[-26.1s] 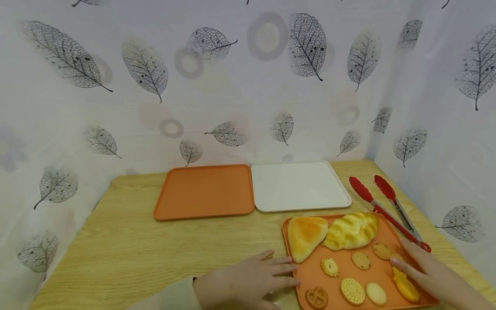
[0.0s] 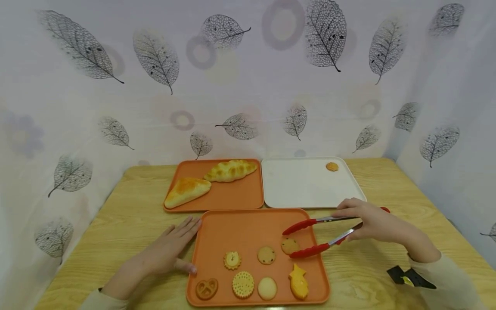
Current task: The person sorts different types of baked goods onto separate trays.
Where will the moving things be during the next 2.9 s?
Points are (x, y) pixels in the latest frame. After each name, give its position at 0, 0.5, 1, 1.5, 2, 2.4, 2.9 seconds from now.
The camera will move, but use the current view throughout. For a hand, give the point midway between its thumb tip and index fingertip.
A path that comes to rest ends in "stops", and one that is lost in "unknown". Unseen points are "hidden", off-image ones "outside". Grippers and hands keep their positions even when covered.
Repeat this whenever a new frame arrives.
red-tipped metal tongs: (335, 230) (338, 232) (352, 214) (376, 196) (390, 189) stops
chocolate chip cookie: (290, 245) (291, 248) (301, 226) (322, 197) (337, 185) stops
right hand: (336, 230) (341, 233) (355, 217) (380, 199) (393, 193) stops

